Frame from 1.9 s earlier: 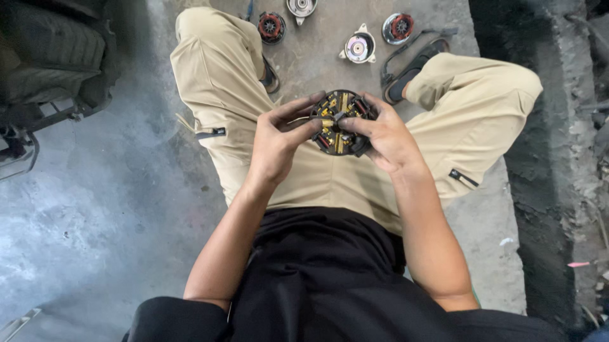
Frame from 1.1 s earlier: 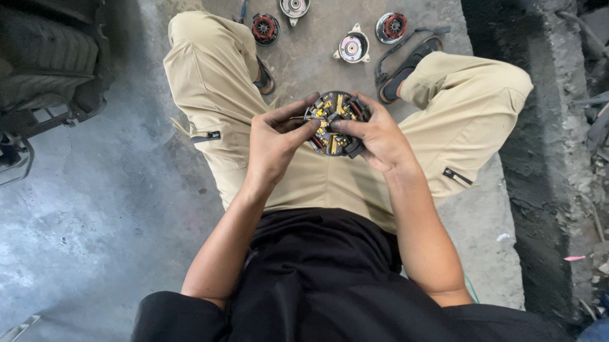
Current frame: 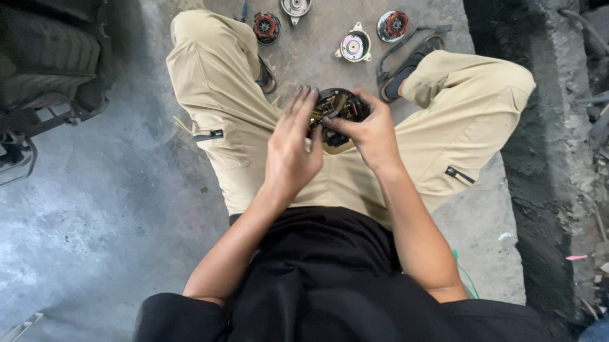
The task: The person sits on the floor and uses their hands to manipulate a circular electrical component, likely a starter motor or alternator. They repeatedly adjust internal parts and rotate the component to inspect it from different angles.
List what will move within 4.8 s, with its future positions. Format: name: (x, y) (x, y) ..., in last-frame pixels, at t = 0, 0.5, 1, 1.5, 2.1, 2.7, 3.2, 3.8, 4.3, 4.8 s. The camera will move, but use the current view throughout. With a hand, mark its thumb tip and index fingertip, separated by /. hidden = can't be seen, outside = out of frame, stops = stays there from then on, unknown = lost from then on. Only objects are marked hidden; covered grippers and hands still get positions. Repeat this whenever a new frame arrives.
round black motor brush holder assembly: (335, 117) (337, 123) (336, 124) (324, 121) (327, 130) (361, 128) (365, 118) (346, 112) (335, 91) (340, 91)
left hand: (315, 127)/(311, 88) (322, 132)/(312, 93) (324, 127)/(313, 94) (314, 123)/(297, 102) (302, 122)/(306, 107) (334, 131)/(351, 114) (339, 127)/(351, 110) (321, 122)/(340, 81) (334, 110)/(324, 58) (338, 113)/(330, 60)
right hand: (327, 122)/(336, 101) (334, 126)/(337, 104) (330, 128)/(334, 107) (327, 129)/(331, 103) (332, 133)/(332, 108) (357, 139)/(357, 105) (356, 132)/(368, 100) (346, 126)/(363, 84) (352, 110)/(361, 95) (349, 113)/(351, 94)

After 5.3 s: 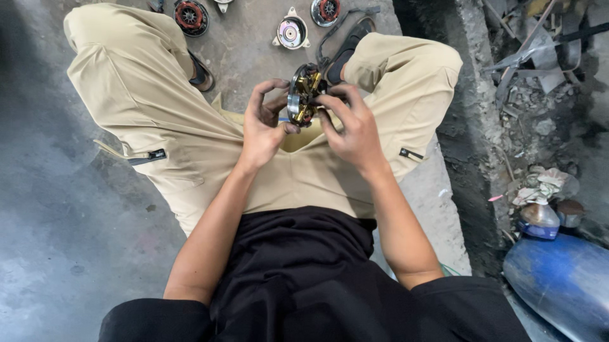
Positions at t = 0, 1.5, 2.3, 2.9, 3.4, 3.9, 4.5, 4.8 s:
round black motor brush holder assembly: (306, 95) (290, 91) (301, 102) (300, 106) (300, 102) (296, 110) stops
left hand: (308, 122)/(286, 69) (267, 107)/(263, 58) (295, 126)/(276, 82) (297, 128)/(276, 89) (292, 126)/(276, 88) (291, 131)/(276, 92) (284, 122)/(271, 88) (286, 126)/(269, 91)
right hand: (323, 116)/(321, 99) (355, 102)/(360, 87) (318, 116)/(323, 101) (315, 119)/(319, 105) (311, 115)/(320, 107) (313, 121)/(312, 114) stops

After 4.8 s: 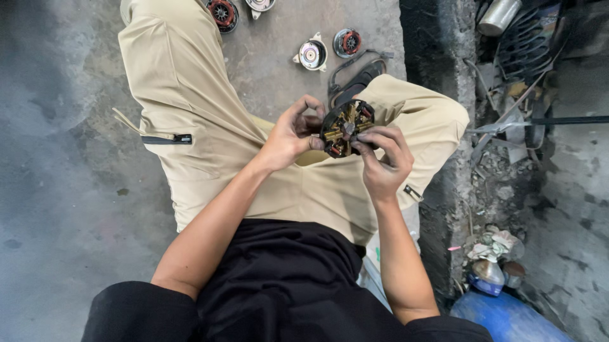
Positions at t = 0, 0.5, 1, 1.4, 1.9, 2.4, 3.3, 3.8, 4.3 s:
left hand: (336, 143)/(327, 107) (334, 143)/(325, 107) (333, 141)/(324, 105) (334, 143)/(324, 106) (332, 142)/(323, 109) (333, 141)/(321, 110) (330, 141)/(319, 112) (328, 144)/(320, 114) (328, 140)/(315, 114)
right hand: (354, 140)/(364, 136) (351, 140)/(357, 131) (348, 137)/(352, 124) (351, 137)/(352, 124) (350, 135)/(354, 125) (351, 134)/(355, 126) (347, 137)/(351, 124) (349, 141)/(353, 130) (344, 160)/(350, 135)

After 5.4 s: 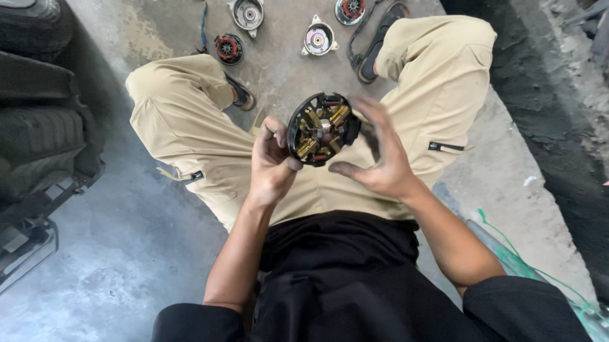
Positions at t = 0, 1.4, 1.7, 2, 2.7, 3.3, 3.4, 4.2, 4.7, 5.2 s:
round black motor brush holder assembly: (323, 129) (342, 152) (341, 159) (330, 166) (323, 169) (322, 160) (318, 160) (304, 150) (307, 151) (318, 160)
left hand: (302, 159)/(281, 141) (326, 179)/(302, 151) (332, 201)/(313, 153) (322, 207)/(315, 158) (324, 205)/(300, 168) (317, 187)/(290, 172) (311, 184)/(283, 169) (290, 190)/(265, 158) (283, 181)/(260, 158) (297, 190)/(273, 165)
right hand: (330, 171)/(351, 102) (351, 163)/(364, 113) (353, 169)/(355, 120) (344, 172)/(343, 127) (343, 178)/(338, 128) (332, 165)/(340, 118) (326, 165)/(333, 117) (315, 165)/(320, 113) (325, 163)/(329, 113) (327, 170)/(319, 128)

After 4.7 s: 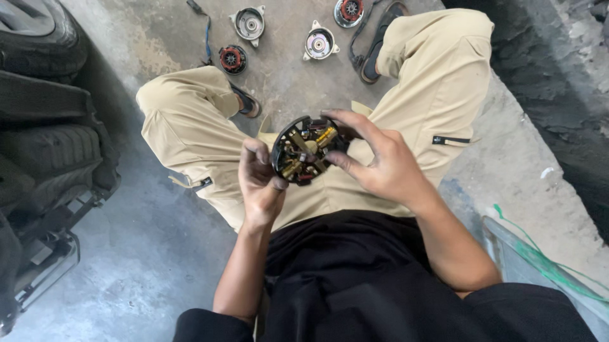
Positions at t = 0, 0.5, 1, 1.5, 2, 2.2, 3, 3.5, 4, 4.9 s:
round black motor brush holder assembly: (307, 150) (318, 157) (320, 161) (306, 150) (305, 147) (315, 148) (313, 168) (311, 176) (311, 169) (311, 181)
left hand: (286, 180)/(264, 160) (299, 188)/(277, 165) (309, 182)/(294, 154) (284, 178)/(276, 151) (285, 176)/(274, 153) (308, 176)/(288, 157) (297, 203)/(303, 161) (300, 219)/(301, 175) (286, 207)/(304, 176) (269, 205)/(294, 174)
right hand: (326, 161)/(326, 111) (327, 167)/(316, 125) (343, 150)/(315, 123) (325, 175)/(319, 149) (330, 170)/(314, 154) (336, 162)/(325, 151) (335, 191)/(322, 168) (336, 195)/(322, 176) (329, 196)/(324, 174) (323, 218)/(344, 206)

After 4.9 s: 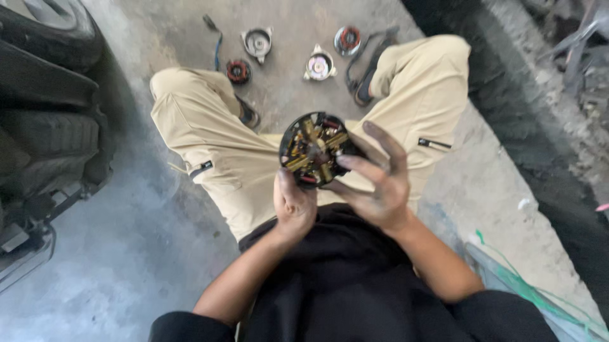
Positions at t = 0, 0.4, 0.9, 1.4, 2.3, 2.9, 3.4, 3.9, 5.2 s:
round black motor brush holder assembly: (315, 150) (302, 141) (313, 123) (318, 123) (321, 140) (328, 139) (322, 137) (321, 137) (309, 129)
left hand: (275, 168)/(300, 146) (260, 152)/(299, 139) (294, 135)/(302, 120) (293, 133)/(303, 126) (289, 136)/(318, 140) (298, 142)/(317, 135) (287, 142)/(316, 129) (287, 141)/(322, 137) (272, 134)/(304, 125)
right hand: (325, 180)/(349, 156) (315, 177)/(341, 123) (320, 132)/(305, 83) (316, 133)/(313, 94) (331, 142)/(327, 103) (338, 144)/(325, 108) (333, 142)/(331, 109) (335, 142)/(332, 115) (327, 149)/(330, 138)

